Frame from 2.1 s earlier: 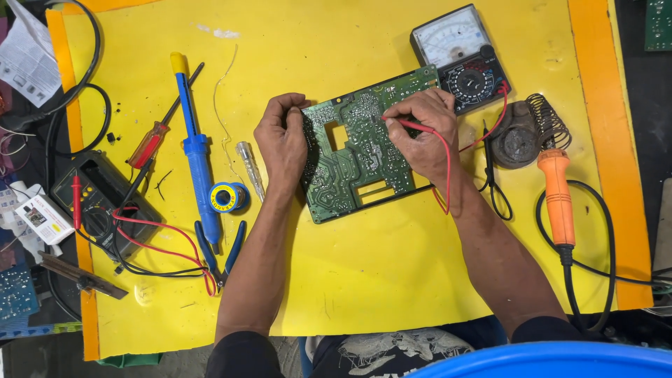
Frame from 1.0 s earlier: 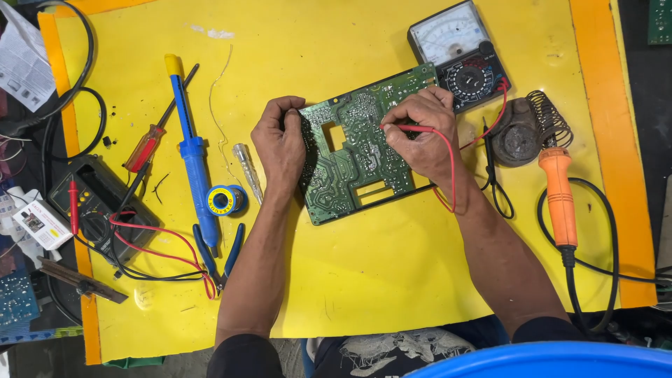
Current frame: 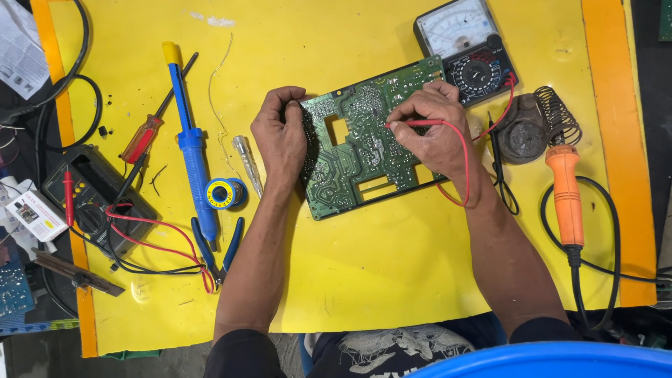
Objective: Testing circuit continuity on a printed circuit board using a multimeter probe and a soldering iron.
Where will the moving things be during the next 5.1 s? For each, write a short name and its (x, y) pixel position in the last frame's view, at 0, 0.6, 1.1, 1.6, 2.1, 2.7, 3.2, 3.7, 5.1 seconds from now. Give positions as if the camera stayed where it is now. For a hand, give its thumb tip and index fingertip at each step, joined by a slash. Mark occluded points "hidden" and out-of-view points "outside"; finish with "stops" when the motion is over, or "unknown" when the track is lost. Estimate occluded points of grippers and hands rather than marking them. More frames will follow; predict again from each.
red multimeter probe with lead: (415, 123) (413, 126) (415, 129) (408, 136) stops
right hand: (392, 125)/(392, 122) (390, 129)/(390, 127) (390, 132)/(391, 132) (386, 141)/(388, 140) stops

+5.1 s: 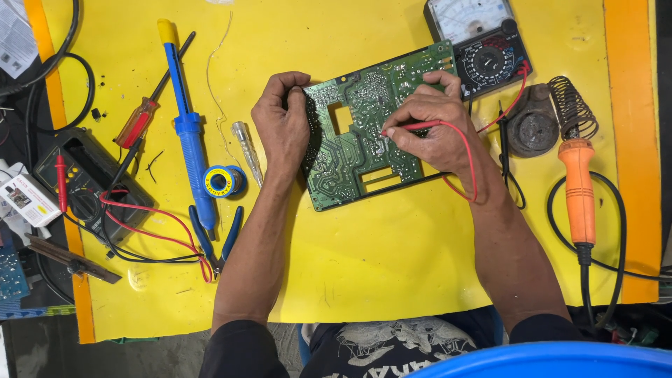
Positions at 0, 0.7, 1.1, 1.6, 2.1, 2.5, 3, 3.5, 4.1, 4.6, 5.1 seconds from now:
green printed circuit board: (381, 126) (381, 126) (381, 126) (381, 125) (373, 117) (373, 115) (363, 108) stops
red multimeter probe with lead: (413, 127) (413, 127) (413, 127) (412, 126) (402, 119) (405, 109) (394, 134) (390, 130) (391, 131) (390, 126) (388, 125)
left hand: (298, 92)/(311, 79) (298, 93)/(312, 80) (298, 91)/(312, 80) (297, 92)/(311, 79) (291, 87)/(286, 66) (287, 73)/(299, 75) (267, 71)/(267, 99) (267, 70)/(273, 96) (268, 70)/(270, 99) (269, 70)/(274, 96) (271, 70)/(274, 96)
right hand: (388, 132)/(391, 131) (387, 133)/(390, 133) (387, 133)/(390, 132) (386, 133)/(390, 132) (374, 117)/(377, 115) (379, 105)/(382, 97) (370, 132)/(371, 130) (365, 131)/(366, 128) (362, 132)/(366, 128) (364, 124)/(365, 118) (362, 123)/(363, 114)

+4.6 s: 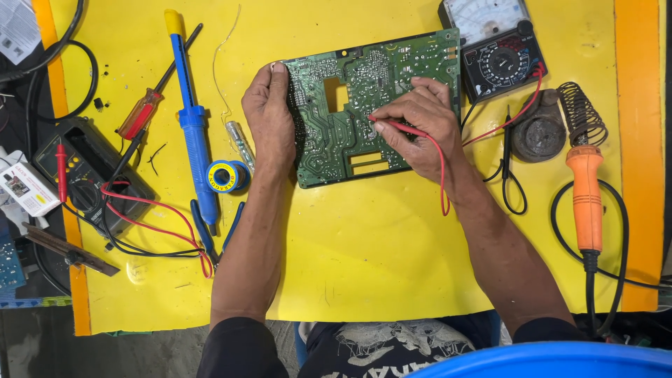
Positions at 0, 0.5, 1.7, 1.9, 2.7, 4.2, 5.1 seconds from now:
red multimeter probe with lead: (400, 126) (397, 125) (401, 118) (401, 116) (396, 109) (394, 105) (397, 102)
left hand: (279, 65)/(283, 91) (281, 65)/(283, 91) (290, 71)/(296, 82) (291, 71)/(297, 80) (291, 71)/(298, 69) stops
right hand: (373, 123)/(374, 117) (371, 122)/(373, 113) (380, 111)/(384, 107) (381, 110)/(384, 104) (378, 105)/(377, 85) (380, 99)/(378, 83) (383, 97)/(382, 83)

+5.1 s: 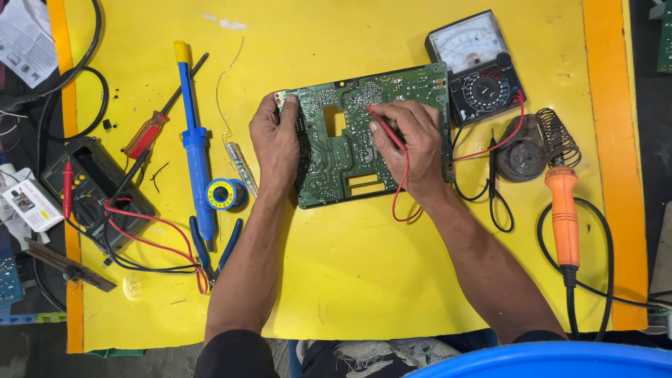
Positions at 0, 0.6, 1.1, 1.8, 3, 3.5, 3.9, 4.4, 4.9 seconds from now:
red multimeter probe with lead: (385, 127) (386, 130) (387, 131) (389, 133) (398, 136) (404, 134) stops
left hand: (290, 99)/(295, 96) (289, 99)/(294, 97) (290, 99)/(295, 97) (292, 98)/(296, 96) (292, 98)/(298, 95) (292, 98)/(298, 95) (291, 99)/(297, 97) (292, 99)/(298, 96) (272, 106)/(272, 83)
right hand: (373, 122)/(371, 110) (372, 124)/(371, 112) (376, 123)/(375, 115) (378, 126)/(377, 118) (384, 129)/(382, 124) (391, 127)/(389, 121) stops

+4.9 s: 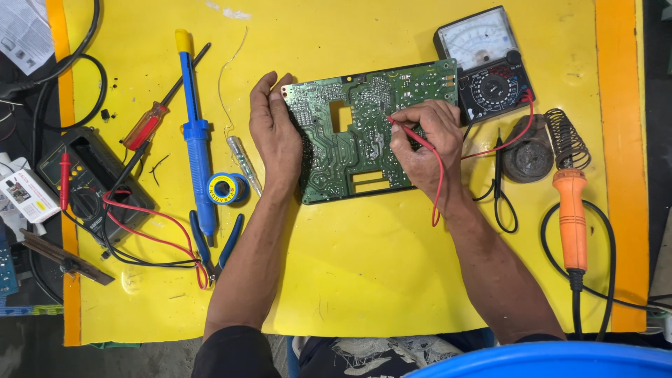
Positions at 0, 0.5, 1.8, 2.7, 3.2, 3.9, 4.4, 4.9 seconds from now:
left hand: (276, 99)/(276, 76) (286, 116)/(287, 79) (284, 114)/(285, 76) (289, 110)/(286, 77) (290, 110)/(287, 77) (291, 111)/(288, 77) (291, 110)/(289, 77) (311, 105)/(291, 74)
right hand: (397, 125)/(394, 120) (408, 120)/(407, 115) (402, 124)/(401, 119) (400, 121)/(399, 116) (400, 120)/(399, 115) (399, 121)/(397, 115) (400, 121)/(398, 115) (404, 122)/(405, 114)

